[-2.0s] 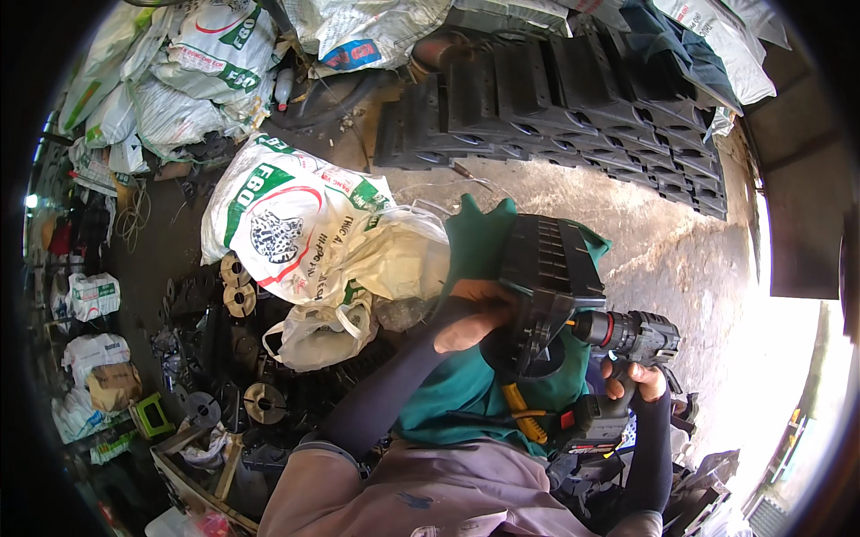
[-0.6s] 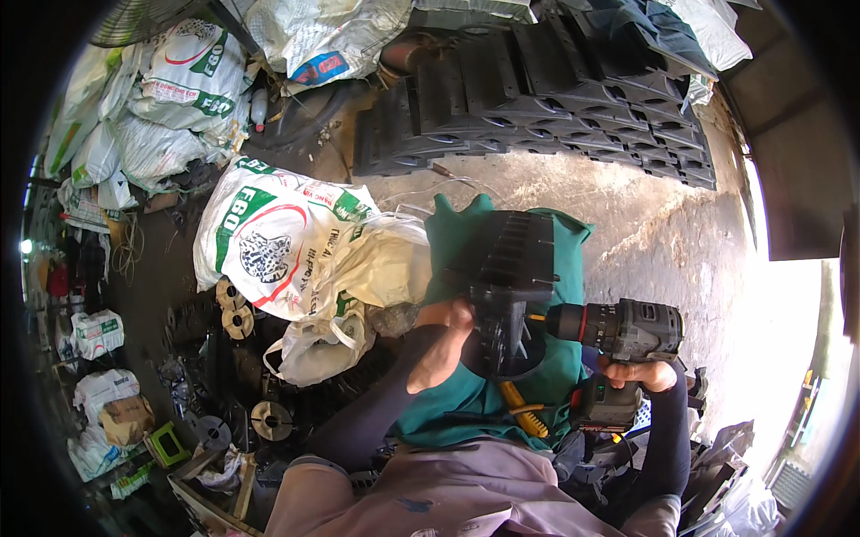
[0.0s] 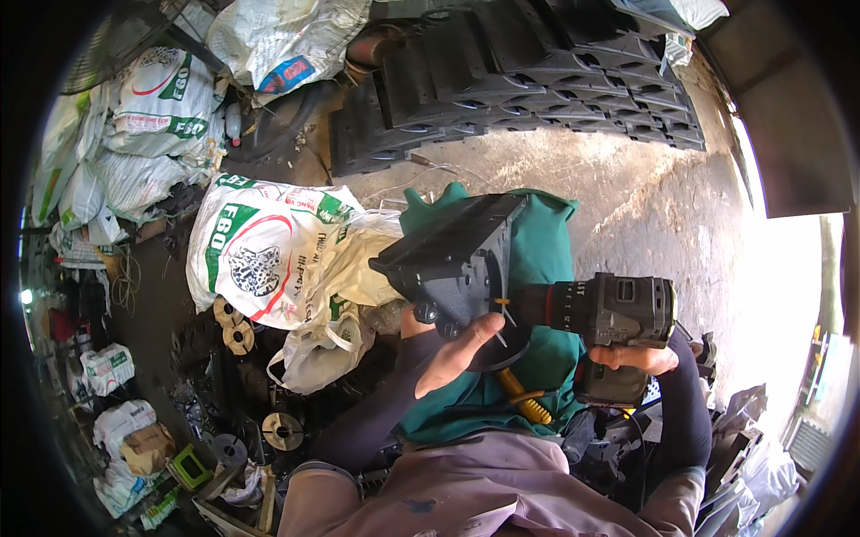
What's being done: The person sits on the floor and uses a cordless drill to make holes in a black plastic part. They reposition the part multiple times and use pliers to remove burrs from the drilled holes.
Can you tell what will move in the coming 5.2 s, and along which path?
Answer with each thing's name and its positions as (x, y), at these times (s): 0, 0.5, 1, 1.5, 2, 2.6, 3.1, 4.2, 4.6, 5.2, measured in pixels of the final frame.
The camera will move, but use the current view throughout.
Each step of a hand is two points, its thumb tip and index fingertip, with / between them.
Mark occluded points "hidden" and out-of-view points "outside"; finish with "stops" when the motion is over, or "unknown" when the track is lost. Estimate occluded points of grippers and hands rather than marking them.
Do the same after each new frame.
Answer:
cordless drill: (611, 317) (621, 332) (636, 314) (647, 320) (662, 342) (643, 328) (643, 325) (638, 324) (641, 320) (621, 326)
black ribbed plastic part with round flange: (460, 268) (464, 265) (492, 274) (491, 282) stops
left hand: (496, 322)/(477, 301) (495, 319)/(487, 310) (532, 332)/(493, 286) (409, 318)/(409, 313) (385, 294)/(381, 295) (375, 293)/(377, 291) (379, 312)/(386, 308) (392, 314)/(387, 307) (392, 313)/(391, 310) (372, 247)/(402, 282)
right hand: (603, 365)/(590, 346) (602, 368)/(603, 346) (623, 348)/(613, 308) (633, 355)/(629, 333) (645, 358)/(630, 346) (624, 363)/(617, 326) (628, 360)/(620, 328) (620, 361)/(616, 313) (625, 360)/(619, 319) (603, 359)/(593, 329)

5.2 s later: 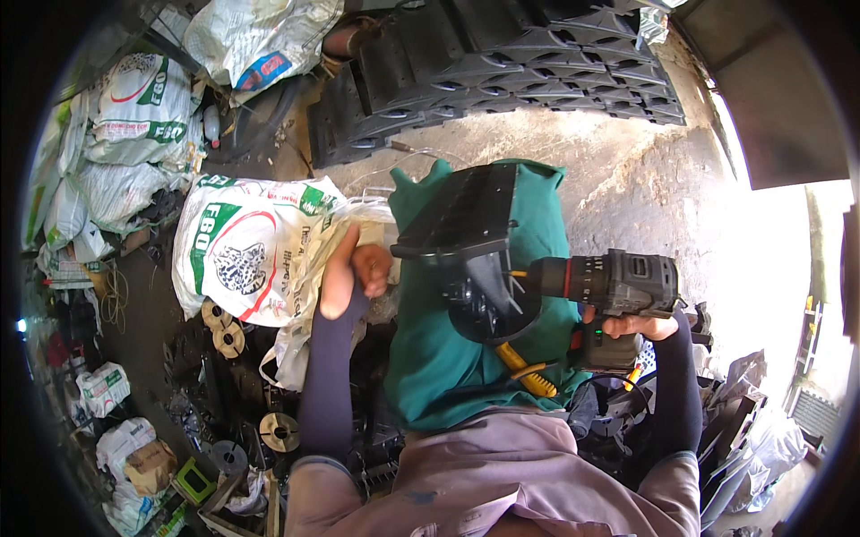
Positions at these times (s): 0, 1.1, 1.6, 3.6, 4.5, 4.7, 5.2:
cordless drill: (617, 291) (636, 278) (628, 268) (629, 274) (631, 278) (636, 289) (633, 239)
black ribbed plastic part with round flange: (473, 248) (473, 248) (473, 248) (490, 269) stops
left hand: (358, 228)/(390, 262) (399, 296)/(409, 277) (421, 248)/(427, 232) (474, 253)/(473, 250) (427, 171)/(482, 191) (373, 192)/(399, 188) (376, 220)/(385, 205)
right hand: (603, 325)/(589, 297) (630, 319)/(614, 275) (622, 309)/(603, 262) (618, 311)/(600, 276) (612, 323)/(599, 277) (617, 333)/(606, 282) (628, 272)/(611, 237)

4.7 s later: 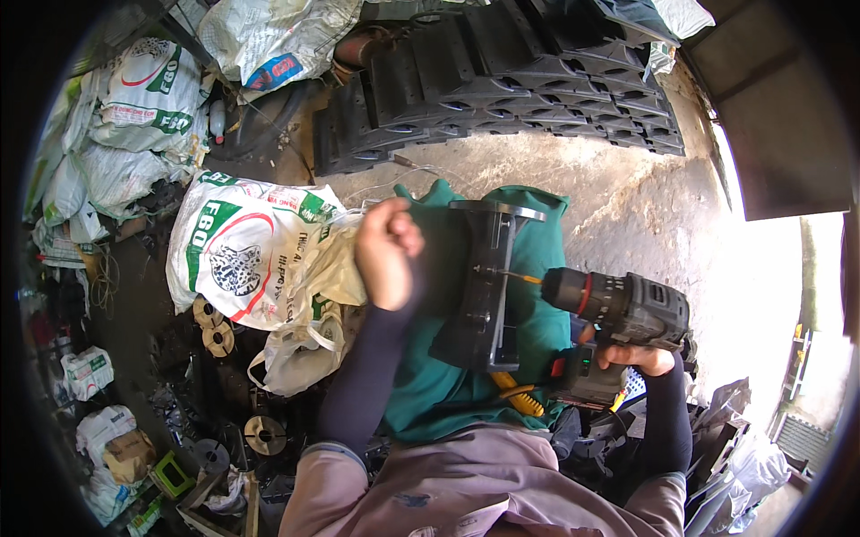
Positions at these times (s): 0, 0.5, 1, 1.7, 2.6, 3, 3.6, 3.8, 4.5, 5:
cordless drill: (625, 318) (626, 271) (625, 264) (625, 264) (622, 260) (620, 259) (618, 259) (619, 265) (619, 267) (631, 316)
left hand: (378, 208)/(403, 207) (378, 236)/(388, 222) (458, 228)/(462, 218) (478, 233)/(481, 223) (480, 224)/(485, 222) (479, 226)/(491, 223) (475, 223)/(485, 225) (407, 174)/(433, 195) (455, 142)/(486, 173) (364, 273)/(373, 258)
right hand: (604, 359)/(596, 311) (618, 302)/(604, 267) (618, 295)/(600, 255) (618, 296)/(599, 255) (617, 292)/(598, 260) (615, 288)/(596, 257) (609, 289)/(592, 257) (610, 297)/(595, 260) (604, 298)/(591, 268) (616, 356)/(606, 316)

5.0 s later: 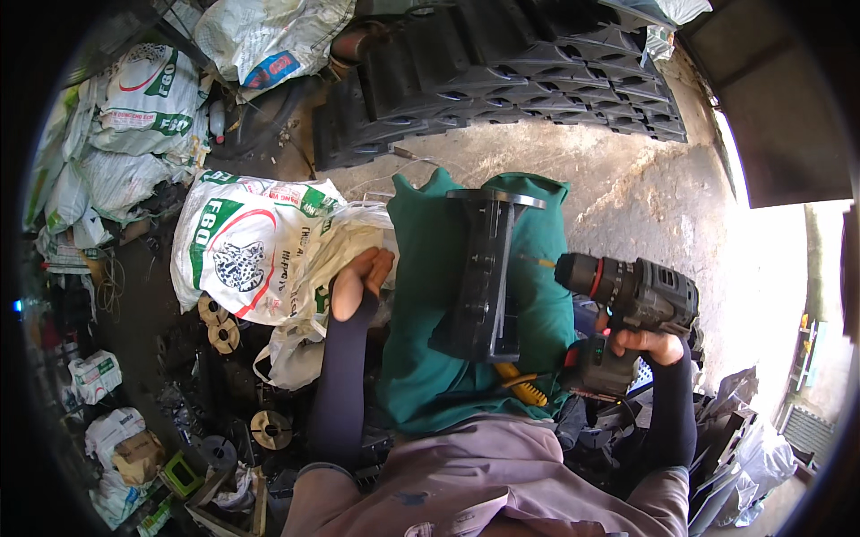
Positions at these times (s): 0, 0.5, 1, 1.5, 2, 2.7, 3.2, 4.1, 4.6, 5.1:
cordless drill: (633, 301) (621, 334) stops
left hand: (364, 264)/(374, 249) (420, 288)/(432, 278) (447, 302)/(454, 293) (457, 305)/(454, 299) (460, 310)/(456, 303) (459, 311)/(462, 302) (462, 311)/(461, 305) (472, 316)/(471, 309) stops
right hand: (619, 343)/(608, 301) (607, 374)/(594, 340) (604, 377)/(593, 332) (605, 379)/(593, 335) (607, 379)/(595, 336) (611, 372)/(593, 339) (604, 382)/(598, 330) (611, 380)/(600, 333) (616, 373)/(602, 336) (610, 369)/(596, 334)

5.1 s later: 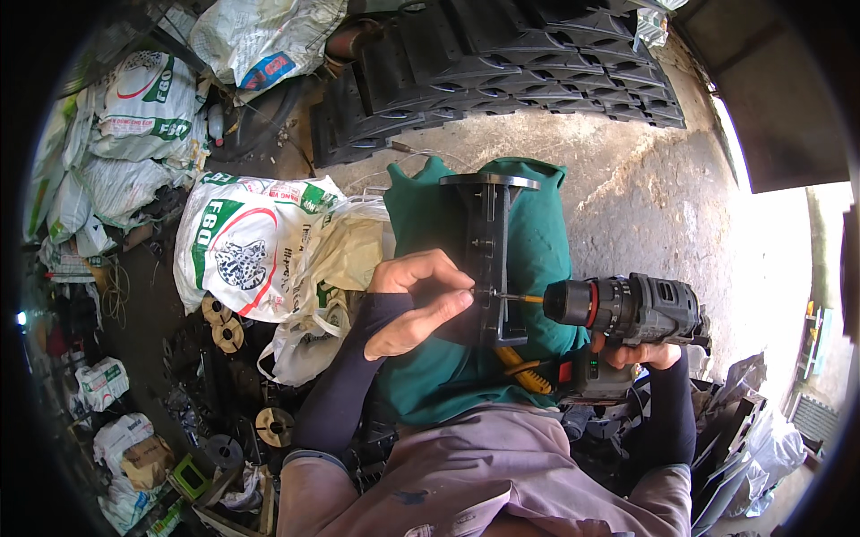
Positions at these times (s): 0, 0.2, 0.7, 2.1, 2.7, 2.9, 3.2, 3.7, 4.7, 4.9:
cordless drill: (628, 315) (628, 314) (628, 313) (615, 342) (636, 316) (640, 291) (638, 302) (650, 304) (539, 243) (536, 238)
black ribbed plastic part with round flange: (485, 260) (485, 260) (485, 260) (471, 245) (484, 264) (478, 265) (476, 261) (515, 244) (193, 456) (197, 460)
left hand: (465, 299)/(463, 292) (465, 298)/(463, 294) (465, 298)/(462, 293) (368, 254)/(485, 253) (503, 364)/(468, 255) (480, 335)/(453, 260) (466, 310)/(452, 261) (506, 301)/(491, 260) (183, 464)/(186, 459) (189, 474)/(186, 463)
right hand: (615, 352)/(599, 318) (620, 339)/(600, 319) (616, 347)/(596, 327) (638, 300)/(593, 313) (633, 335)/(621, 300) (633, 320)/(625, 303) (630, 329)/(625, 323) (633, 332)/(634, 323) (550, 257)/(541, 221) (555, 258)/(541, 221)

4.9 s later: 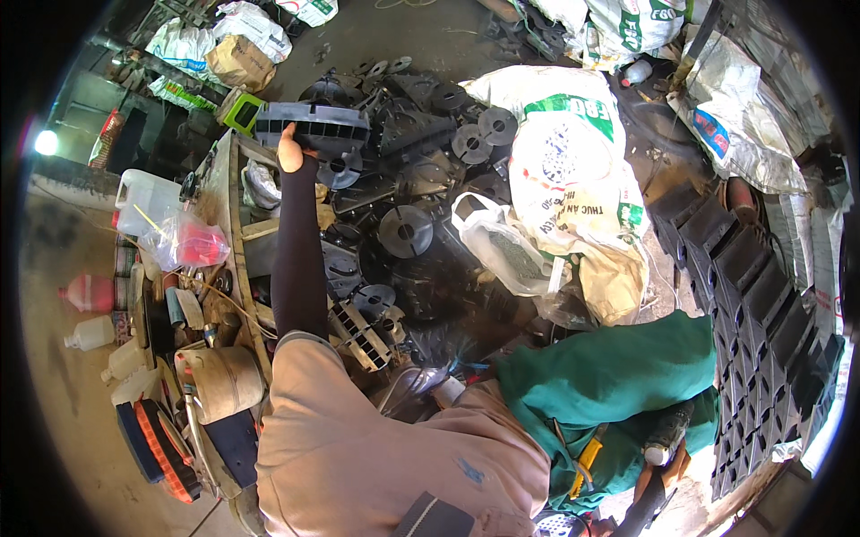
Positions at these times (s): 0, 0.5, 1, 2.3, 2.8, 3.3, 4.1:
cordless drill: (668, 436) (673, 439) (669, 440) (660, 442) (659, 441) (652, 451) (675, 453)
black ribbed plastic part with round flange: (314, 130) (303, 169) (301, 167) (287, 171) hidden hidden hidden
white F60 woven sack with leopard logo: (571, 179) (571, 179) (571, 179) (571, 179) (571, 179) (590, 183) (635, 208)
left hand: (289, 122)/(301, 115) (271, 178)/(279, 169) (281, 169)/(290, 165) (265, 164)/(280, 162) (579, 319)/(575, 309) (624, 236)/(618, 225) (648, 319)/(655, 314)
right hand: (656, 455)/(682, 436) (658, 461)/(687, 443) (646, 473)/(681, 452) (647, 469)/(677, 450) (635, 476)/(668, 453) (628, 481)/(664, 461) (700, 389)/(742, 355)

